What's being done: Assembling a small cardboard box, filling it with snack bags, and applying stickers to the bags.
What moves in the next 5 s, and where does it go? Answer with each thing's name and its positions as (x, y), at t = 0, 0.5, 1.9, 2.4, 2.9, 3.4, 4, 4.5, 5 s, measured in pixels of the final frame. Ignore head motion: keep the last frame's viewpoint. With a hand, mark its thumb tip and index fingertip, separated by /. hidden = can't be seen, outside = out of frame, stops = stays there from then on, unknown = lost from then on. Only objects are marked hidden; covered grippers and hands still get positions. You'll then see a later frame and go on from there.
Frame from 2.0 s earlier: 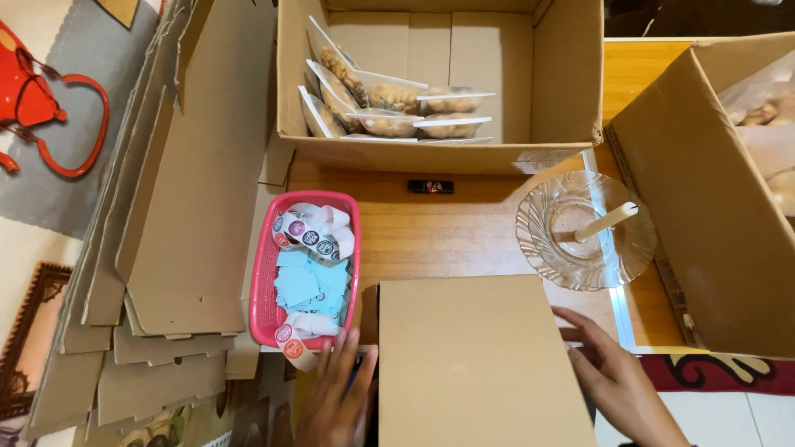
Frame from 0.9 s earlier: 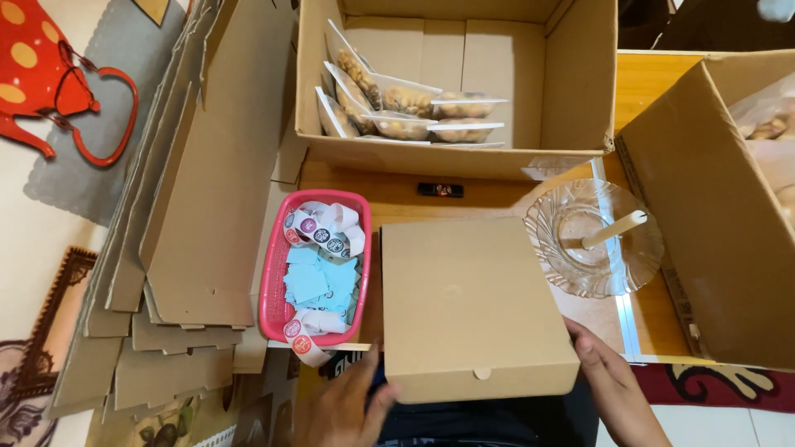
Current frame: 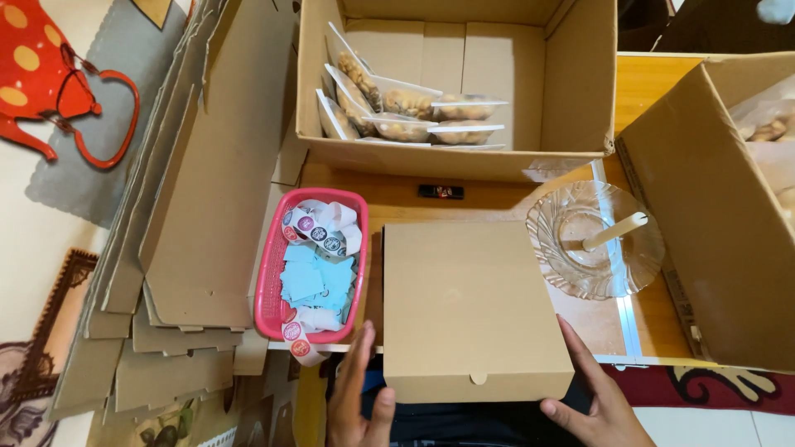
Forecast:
small closed cardboard box: (471, 308) (471, 291) (462, 286) (460, 286) (456, 284) (441, 279) stops
left hand: (387, 382)/(370, 327) (408, 365)/(391, 319) (415, 330)/(392, 288) (472, 372)/(432, 288) (459, 368)/(426, 305) (295, 391)/(290, 380) (300, 369)/(307, 364) (304, 371)/(304, 360) (310, 370)/(310, 359)
right hand: (536, 401)/(561, 317) (538, 369)/(561, 305) (516, 341)/(534, 293) (473, 371)/(503, 291) (470, 369)/(501, 292) (451, 357)/(472, 293) (301, 371)/(297, 350) (298, 366)/(293, 351) (305, 355)/(300, 342)

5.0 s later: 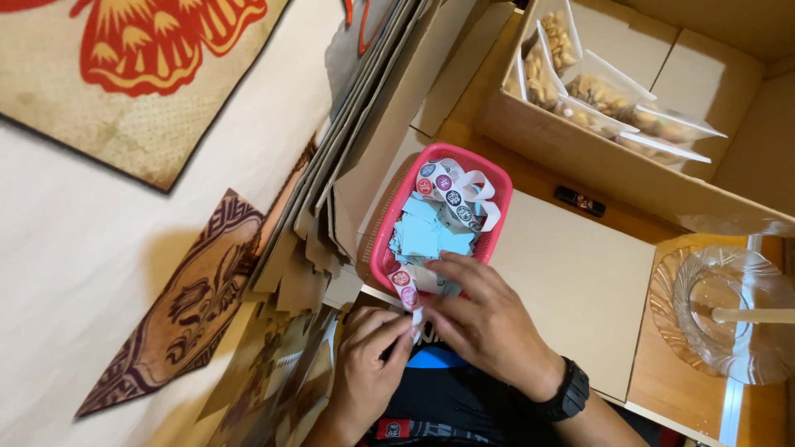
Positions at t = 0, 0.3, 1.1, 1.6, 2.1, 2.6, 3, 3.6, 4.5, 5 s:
round red sticker: (420, 310) (461, 337) (570, 406) (589, 384) (583, 378) (584, 380) (581, 380) (586, 383) (593, 384) (595, 383)
white strip of round stickers: (409, 296) (392, 280) stops
left hand: (412, 329)/(415, 319) (417, 336)/(390, 308) (555, 405)/(556, 400) (566, 387)/(567, 372) (564, 372)/(570, 368) (563, 373)/(567, 369) (562, 373)/(566, 371) (563, 374)/(571, 373) (578, 380)/(575, 375) (573, 380)/(576, 376)
right hand: (429, 316)/(422, 300) (474, 311)/(478, 295) (581, 410)/(583, 387) (594, 391)/(583, 380) (584, 383)/(581, 378) (579, 387)/(577, 383) (574, 382)/(575, 380) (573, 397)/(578, 373) (572, 392)/(577, 379) (575, 391)/(581, 380)

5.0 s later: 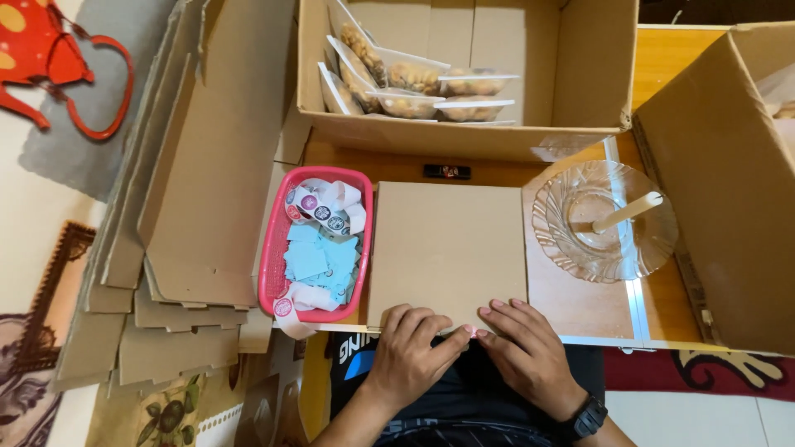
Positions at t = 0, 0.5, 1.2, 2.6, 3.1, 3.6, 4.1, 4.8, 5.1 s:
foldable cardboard box blank: (220, 159) (220, 159) (220, 159) (210, 133) (201, 106) outside (241, 232) (466, 229) (494, 197)
left hand: (467, 334)/(467, 330) (476, 329)/(477, 325) (427, 314)/(417, 312) (214, 356)/(173, 335) (162, 382)/(116, 348) unknown
right hand: (482, 343)/(478, 332) (491, 338)/(487, 329) (475, 307)/(466, 317) (195, 144)/(208, 111) (233, 25)/outside (88, 399)/outside outside/(65, 418) (725, 61)/(680, 3) outside

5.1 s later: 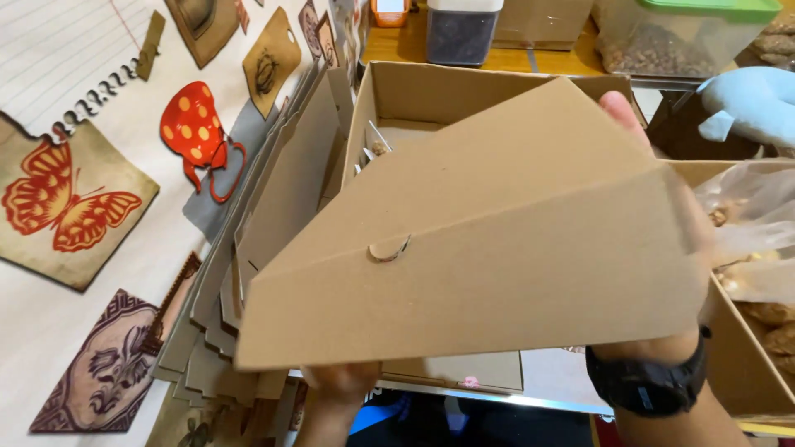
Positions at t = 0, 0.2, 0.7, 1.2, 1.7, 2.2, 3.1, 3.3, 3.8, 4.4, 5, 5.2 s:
foldable cardboard box blank: (472, 242) (472, 218) (489, 208) (478, 228) (466, 283) (467, 293) (470, 295) (472, 282) (465, 290) (462, 298) stops
left hand: (342, 288)/(305, 262) (412, 260)/(402, 255) (390, 273)/(388, 277) (381, 276)/(387, 274) (378, 302)/(374, 297) (396, 331)/(379, 289) (384, 334)/(372, 309) (386, 338)/(370, 313) (394, 351)/(374, 303) (394, 345)/(379, 298) (348, 427)/(387, 396) (353, 428)/(384, 404)
right hand: (633, 155)/(616, 107) (696, 162)/(686, 96) (638, 132)/(654, 151) (578, 203)/(584, 176) (557, 334)/(571, 305) (533, 350)/(558, 308) (533, 226)/(538, 242) (533, 233)/(537, 235) (523, 258)/(546, 248) (572, 368)/(565, 344) (583, 439)/(545, 417) (585, 445)/(540, 413)

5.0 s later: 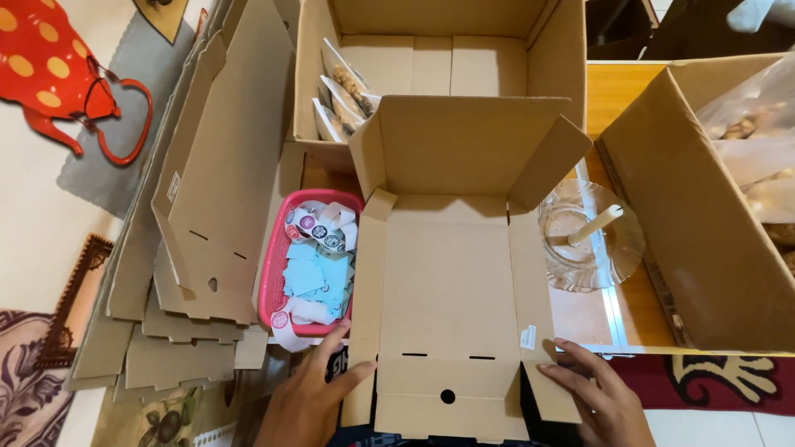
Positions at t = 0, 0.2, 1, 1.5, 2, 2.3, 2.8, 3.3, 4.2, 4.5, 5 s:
foldable cardboard box blank: (451, 255) (450, 254) (446, 252) (443, 251) (442, 252) (441, 251) (443, 252) (444, 247) (441, 240) stops
left hand: (333, 396)/(372, 362) (339, 397)/(369, 373) (343, 382)/(363, 374) (348, 381)/(362, 371) (389, 363)/(391, 347) (394, 361)/(398, 360) outside/(425, 359) (413, 386)/(422, 349) (409, 352)/(404, 324) (417, 359)/(405, 327) (404, 340)/(410, 314)
right hand: (582, 385)/(543, 368) (584, 392)/(538, 364) (547, 414)/(517, 356) (518, 410)/(527, 355) (541, 375)/(524, 357) (526, 364)/(513, 350) (522, 361)/(495, 346) (509, 404)/(501, 343) (509, 376)/(520, 337) (514, 361)/(509, 330) (507, 347)/(489, 316)

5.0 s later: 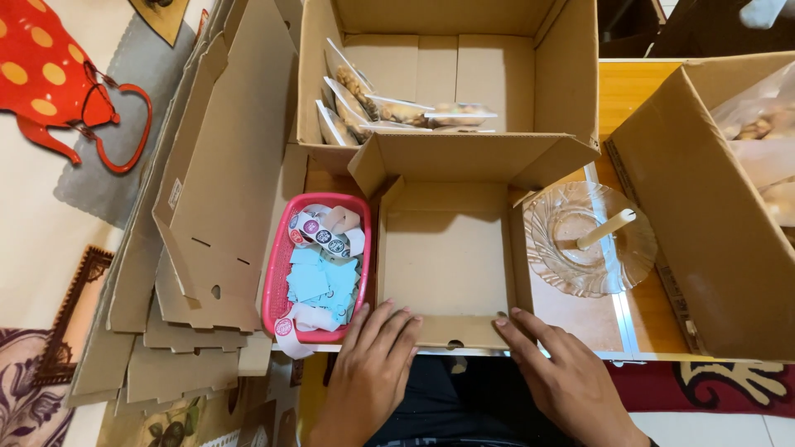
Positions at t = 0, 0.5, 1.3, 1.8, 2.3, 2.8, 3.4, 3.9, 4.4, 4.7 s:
left hand: (414, 346)/(420, 321) (403, 340)/(416, 336) (418, 349)/(420, 334) (428, 347)/(420, 334) (426, 360)/(423, 355) (457, 388)/(428, 349) (397, 247)/(406, 231) (419, 245)/(414, 221) (404, 241)/(413, 211) (408, 264)/(396, 225)
right hand: (519, 354)/(501, 322) (491, 344)/(496, 329) (501, 341)/(490, 336) (463, 350)/(484, 334) (529, 215)/(543, 202) (501, 240)/(485, 220) (481, 238)/(473, 223) (485, 234)/(475, 215) (505, 238)/(490, 213) (523, 246)/(522, 214)

